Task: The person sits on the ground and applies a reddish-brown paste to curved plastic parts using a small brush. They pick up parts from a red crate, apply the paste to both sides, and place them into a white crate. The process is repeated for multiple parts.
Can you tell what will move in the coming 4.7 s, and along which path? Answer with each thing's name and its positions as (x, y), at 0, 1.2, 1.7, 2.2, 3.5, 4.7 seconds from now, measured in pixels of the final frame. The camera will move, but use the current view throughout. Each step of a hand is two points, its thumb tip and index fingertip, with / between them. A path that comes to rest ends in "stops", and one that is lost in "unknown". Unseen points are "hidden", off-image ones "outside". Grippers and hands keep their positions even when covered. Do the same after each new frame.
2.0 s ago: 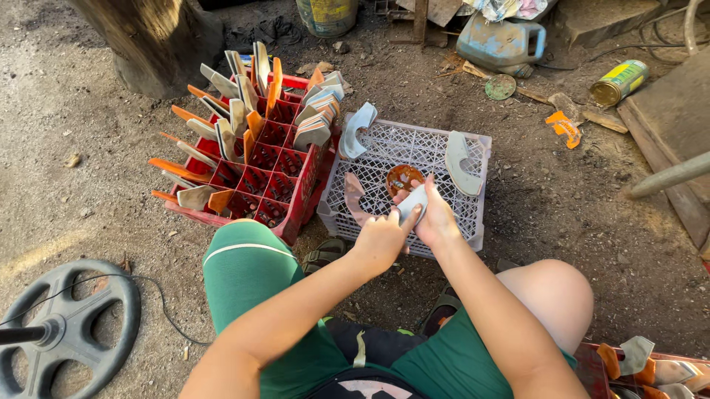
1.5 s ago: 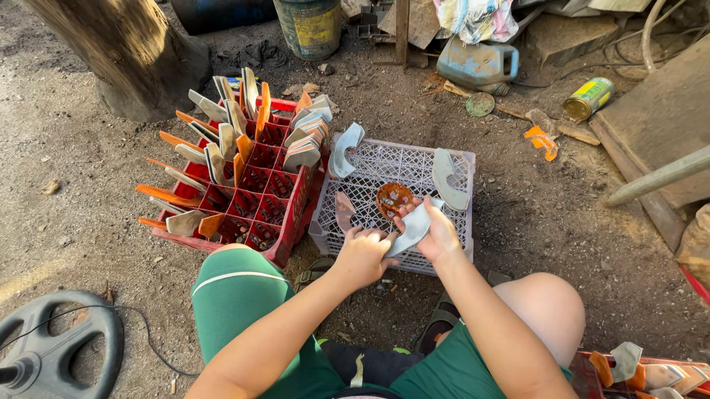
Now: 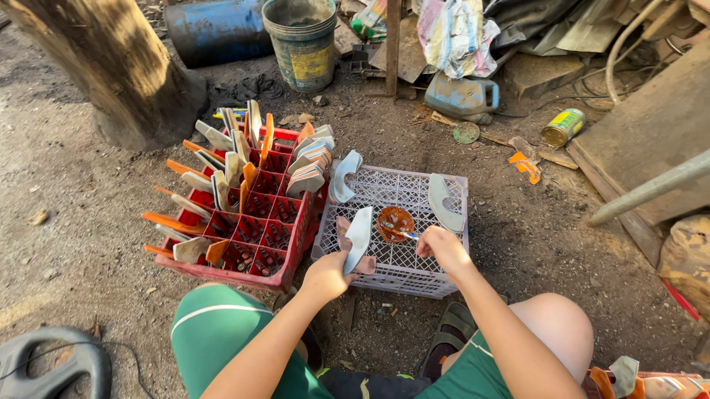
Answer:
pale gray curved plastic part: (358, 237) (359, 239) (378, 234) (381, 237) (376, 239) (375, 241)
left hand: (357, 278)/(347, 261) (365, 270)/(353, 267) (374, 265)/(368, 260) (374, 266)/(369, 261) (369, 270)/(365, 264) (369, 267)/(366, 256)
right hand: (427, 235)/(422, 244) (376, 272)/(376, 275) (379, 259)/(370, 266) stops

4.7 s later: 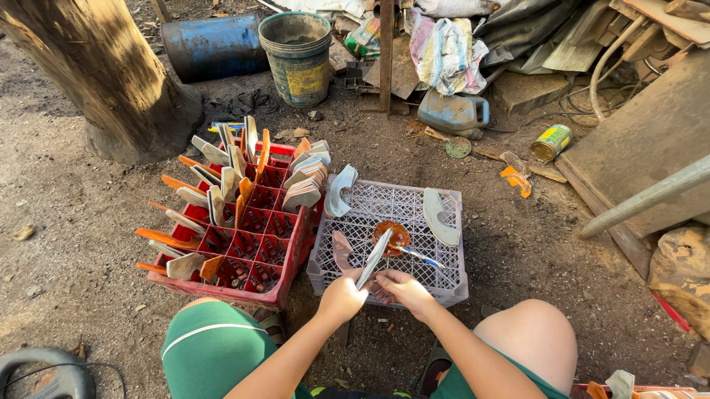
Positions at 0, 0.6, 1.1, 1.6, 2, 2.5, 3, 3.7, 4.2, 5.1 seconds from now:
pale gray curved plastic part: (375, 256) (376, 255) (347, 244) (361, 252) (361, 251) (359, 251) (362, 254) (366, 258) (374, 257) (355, 246)
left hand: (370, 282)/(366, 271) (371, 287)/(366, 285) (350, 268)/(347, 266) (358, 282)/(350, 258) (363, 279)/(353, 266) (366, 280)/(358, 273) (370, 282)/(360, 277) (374, 284)/(364, 280) (370, 282)/(369, 282) (356, 272)/(350, 267)
right hand: (379, 278)/(372, 281) (377, 284)/(371, 288) (382, 286)/(375, 291) (386, 277)/(386, 294) (375, 290)/(375, 295) (376, 290)/(378, 298) (380, 282)/(381, 297) (383, 281)/(379, 289) (377, 280)/(372, 287) (384, 280)/(379, 284)

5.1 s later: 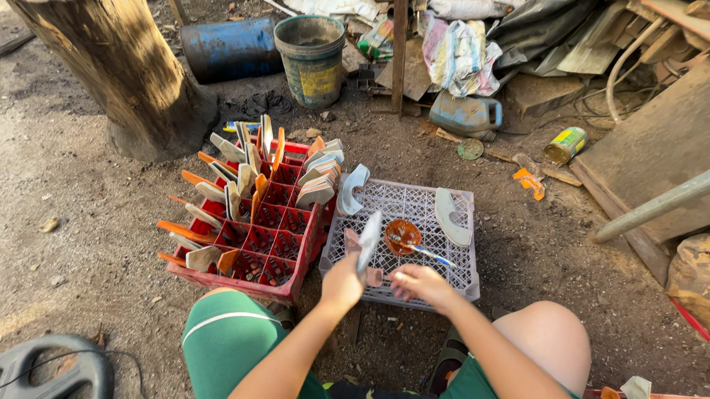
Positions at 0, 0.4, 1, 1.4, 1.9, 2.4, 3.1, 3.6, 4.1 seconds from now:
pale gray curved plastic part: (368, 241) (402, 255) (382, 237) (373, 238) (375, 239) (372, 237) (374, 236) (387, 235) (391, 235)
blue and white toothbrush: (427, 253) (427, 253) (421, 242) (414, 246) (413, 243) (433, 219) (438, 234) (433, 229) (421, 238)
left hand: (368, 266)/(362, 261) (401, 296)/(385, 262) (380, 273)/(372, 258) (374, 271)/(362, 247) (374, 272)/(363, 250) (370, 271)/(360, 248) (365, 269)/(362, 249) (373, 270)/(370, 246) (373, 268)/(373, 244)
right hand: (396, 275)/(390, 279) (419, 227)/(394, 234) (415, 227)/(420, 226) (419, 262)/(423, 253) (415, 251)/(431, 256) (443, 229)/(450, 230) (445, 239)/(448, 233) (437, 237)/(441, 232) (425, 248)/(427, 245)

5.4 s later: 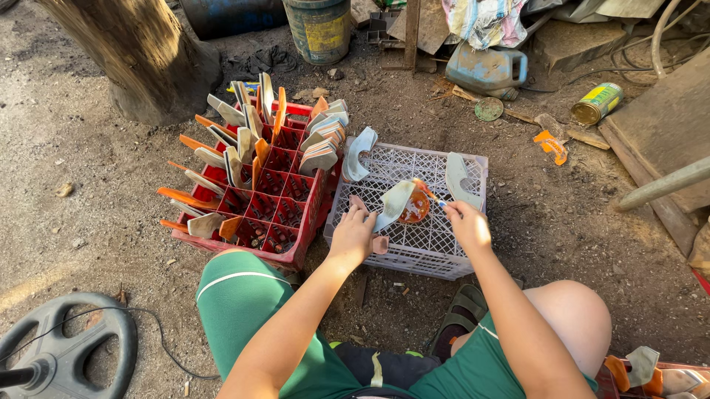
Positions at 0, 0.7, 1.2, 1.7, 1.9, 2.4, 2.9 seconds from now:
pale gray curved plastic part: (395, 203) (379, 194) (391, 198) (390, 196) (379, 193) (378, 198) (380, 201)
blue and white toothbrush: (437, 199) (463, 191) (434, 204) (437, 206) (412, 218) (406, 208) (428, 198)
left hand: (376, 237)/(373, 213) (369, 229)/(363, 205) (372, 232)/(372, 210) (371, 233)/(370, 209) (366, 229)/(361, 202) (360, 202)/(379, 204) (361, 210)/(380, 210)
right hand: (445, 211)/(447, 208) (470, 194)/(459, 196) (431, 213)/(434, 208) (442, 213)/(443, 212) (425, 226)/(425, 235) (415, 215)/(418, 209) (428, 207)/(432, 202)

